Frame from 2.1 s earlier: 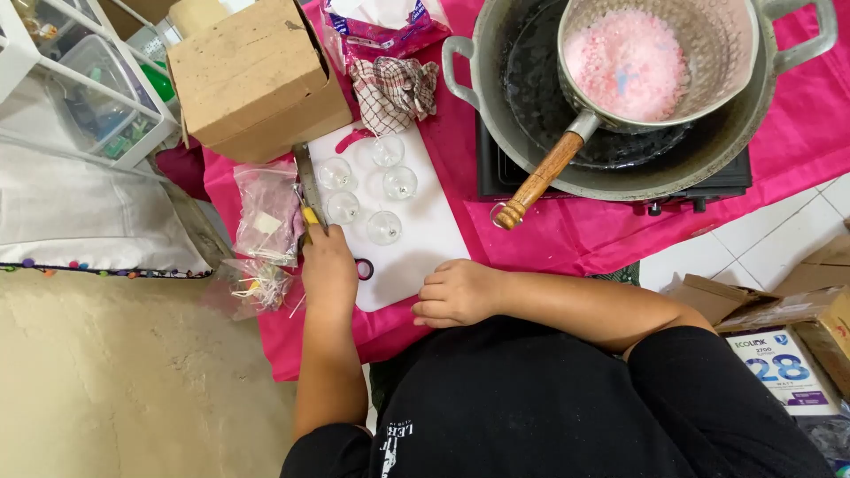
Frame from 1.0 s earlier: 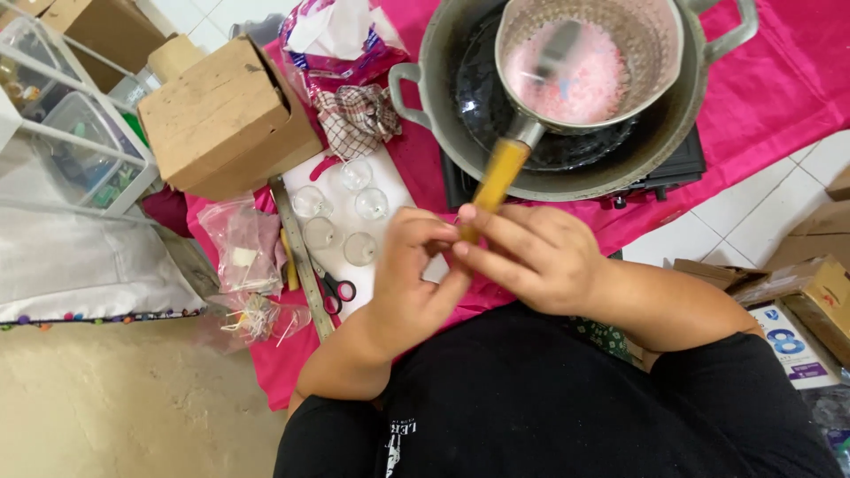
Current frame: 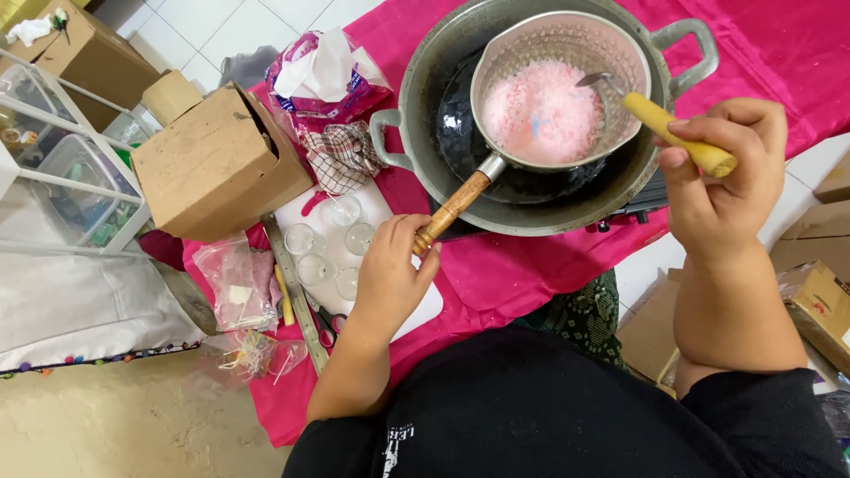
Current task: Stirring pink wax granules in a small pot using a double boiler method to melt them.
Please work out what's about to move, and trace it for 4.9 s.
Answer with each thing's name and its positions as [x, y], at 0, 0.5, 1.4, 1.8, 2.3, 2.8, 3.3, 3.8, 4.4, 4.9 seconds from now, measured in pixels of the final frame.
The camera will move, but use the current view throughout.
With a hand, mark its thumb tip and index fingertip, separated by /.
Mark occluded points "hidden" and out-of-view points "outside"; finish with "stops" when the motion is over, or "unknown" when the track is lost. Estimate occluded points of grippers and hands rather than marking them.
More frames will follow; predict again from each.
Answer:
small metal saucepan with wooden handle: [558, 93] [565, 92] [544, 98] [538, 94] [537, 94] [550, 101] [542, 103] [545, 106] [541, 108] [537, 109]
metal spoon with yellow handle: [647, 112] [621, 109] [584, 118] [609, 79] [544, 122] [560, 141] [584, 78] [531, 144] [589, 79] [611, 116]
left hand: [435, 247]/[430, 222] [430, 231]/[417, 204] [394, 214]/[381, 205] [400, 209]/[383, 192] [398, 204]/[389, 196] [415, 207]/[397, 205] [413, 213]/[394, 206] [411, 209]/[392, 198] [407, 213]/[389, 209] [405, 214]/[387, 210]
right hand: [677, 144]/[682, 126] [645, 136]/[658, 124] [603, 128]/[613, 118] [617, 90]/[628, 82] [566, 131]/[571, 120] [583, 154]/[591, 134] [592, 94]/[608, 72] [558, 162]/[557, 152] [612, 93]/[608, 71] [626, 105]/[642, 95]

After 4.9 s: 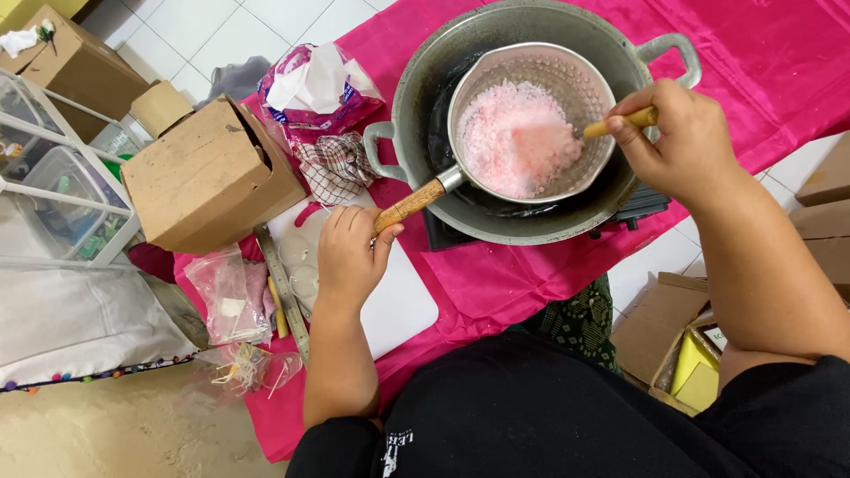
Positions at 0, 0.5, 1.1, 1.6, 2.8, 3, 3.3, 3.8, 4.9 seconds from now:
metal spoon with yellow handle: [599, 129] [583, 97] [539, 156] [554, 156] [582, 171] [558, 176] [542, 122] [585, 102] [570, 170]
left hand: [399, 226]/[381, 222] [393, 222]/[369, 197] [410, 225]/[383, 211] [409, 234]/[380, 223] [407, 234]/[377, 229] [407, 235]/[376, 233] [411, 237]/[381, 233] stops
right hand: [614, 118]/[629, 109] [598, 110]/[613, 97] [554, 165]/[563, 154] [579, 164]/[585, 159] [627, 185]/[636, 179] [590, 177]/[593, 171] [573, 136]/[580, 128] [618, 110]/[628, 105] [583, 138]/[604, 138]

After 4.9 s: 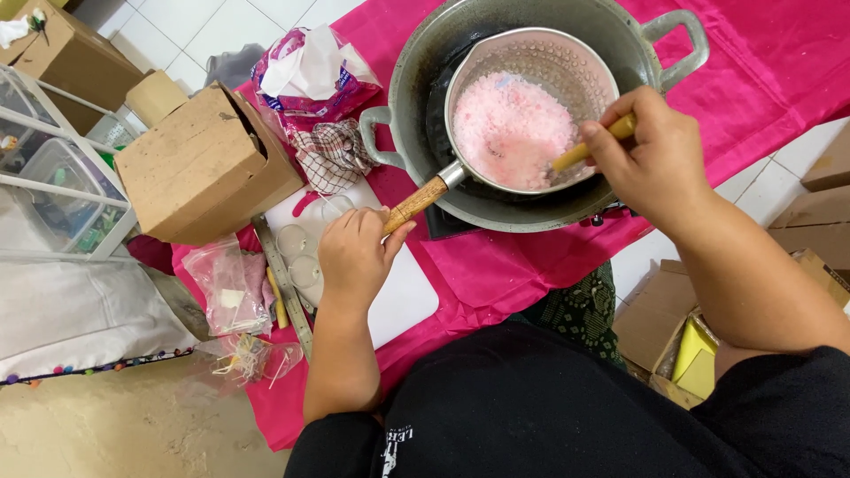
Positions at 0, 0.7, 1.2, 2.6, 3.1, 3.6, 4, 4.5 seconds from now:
metal spoon with yellow handle: [574, 157] [597, 113] [550, 160] [530, 120] [592, 160] [544, 132] [567, 94] [593, 158]
right hand: [587, 123]/[609, 123] [610, 114]/[624, 108] [566, 163]/[583, 161] [552, 135]/[559, 128] [658, 169]/[648, 177] [580, 144]/[575, 138] [591, 108]/[596, 111] [637, 168]/[645, 173]

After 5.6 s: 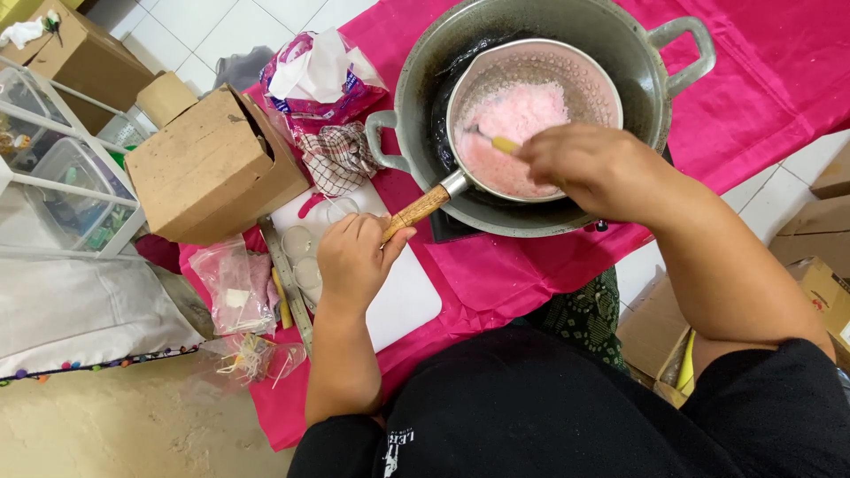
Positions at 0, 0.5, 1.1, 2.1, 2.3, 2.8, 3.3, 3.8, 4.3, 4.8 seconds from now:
small metal saucepan with wooden handle: [531, 123] [532, 126] [532, 127] [525, 119] [521, 120] [528, 117] [524, 126] [530, 130] [516, 116] [524, 122]
metal spoon with yellow handle: [506, 145] [592, 184] [559, 96] [608, 104] [604, 143] [527, 141] [558, 108] [563, 170] [586, 136] [539, 108]
left hand: [407, 230]/[384, 231] [412, 231]/[377, 241] [413, 232]/[381, 240] [407, 222]/[372, 231] [407, 225]/[374, 230] [411, 227]/[388, 227] [408, 228]/[375, 236] [390, 214]/[373, 205] [401, 212]/[366, 226] [407, 219]/[375, 213]
right hand: [540, 166]/[530, 178] [651, 193]/[640, 198] [578, 117]/[580, 107] [633, 102]/[639, 91] [632, 136]/[633, 129] [547, 130]/[555, 124] [577, 119]/[575, 107] [600, 185]/[597, 178] [610, 146]/[608, 137] [543, 135]/[543, 124]

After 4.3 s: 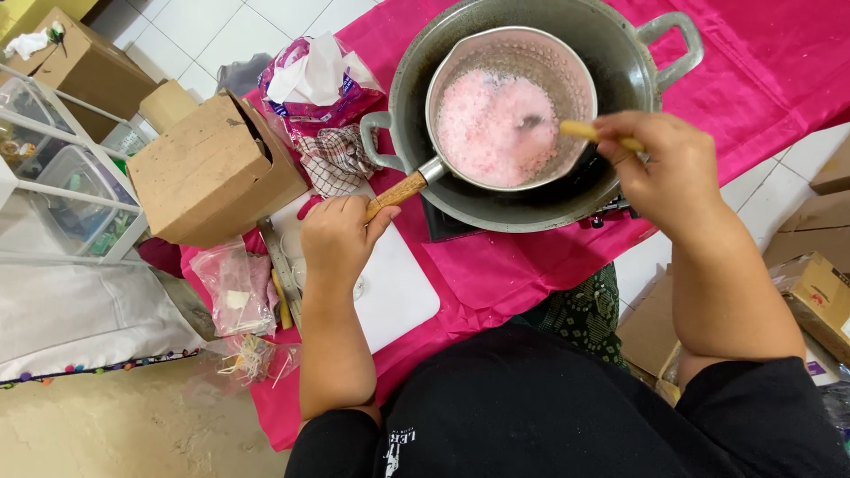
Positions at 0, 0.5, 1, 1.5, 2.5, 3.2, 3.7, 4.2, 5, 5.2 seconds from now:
small metal saucepan with wooden handle: [509, 112] [516, 117] [512, 117] [516, 116] [521, 122] [524, 124] [521, 125] [517, 122] [520, 119] [525, 124]
metal spoon with yellow handle: [578, 130] [531, 103] [552, 99] [545, 152] [551, 178] [533, 137] [538, 178] [580, 99] [529, 136] [552, 121]
left hand: [397, 209]/[362, 223] [403, 215]/[371, 210] [403, 218]/[368, 213] [405, 217]/[374, 220] [410, 223]/[379, 230] [409, 221]/[382, 221] [422, 228]/[384, 213] [407, 220]/[382, 218] [410, 220]/[387, 212] [408, 222]/[382, 199]
right hand: [602, 140]/[600, 130] [535, 130]/[536, 119] [590, 116]/[574, 123] [567, 158]/[567, 155] [574, 164]/[576, 156] [550, 141]/[551, 135] [570, 188]/[563, 179] [604, 117]/[603, 112] [553, 139]/[554, 134] [570, 142]/[568, 137]

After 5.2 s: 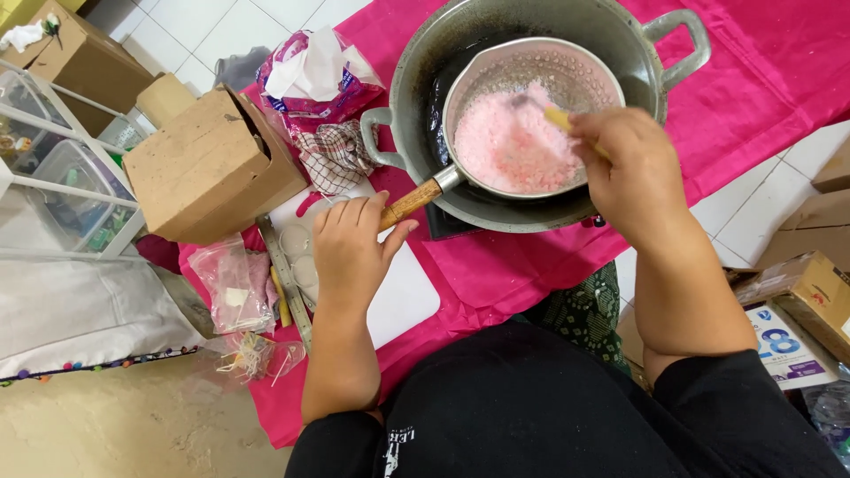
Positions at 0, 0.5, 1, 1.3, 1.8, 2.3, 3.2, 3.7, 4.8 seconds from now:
metal spoon with yellow handle: [558, 118] [581, 166] [576, 167] [576, 161] [583, 143] [582, 148] [585, 149] [584, 147] [599, 121]
second small utensil with yellow handle: [280, 292] [280, 292] [280, 292] [280, 292] [280, 292] [271, 281] [256, 267] [227, 296] hidden
left hand: [411, 220]/[384, 197] [402, 219]/[385, 207] [399, 222]/[377, 200] [293, 252]/[291, 267] [282, 316]/[282, 308] [303, 319]/[293, 295] [268, 305]/[262, 288] [241, 286]/[228, 289] [470, 159]/[482, 134]
right hand: [577, 140]/[575, 134] [604, 196]/[610, 204] [618, 201]/[626, 194] [622, 192]/[634, 189] [625, 179]/[638, 183] [630, 190]/[642, 191] [630, 192]/[642, 194] [627, 192]/[637, 196] [617, 148]/[623, 140]

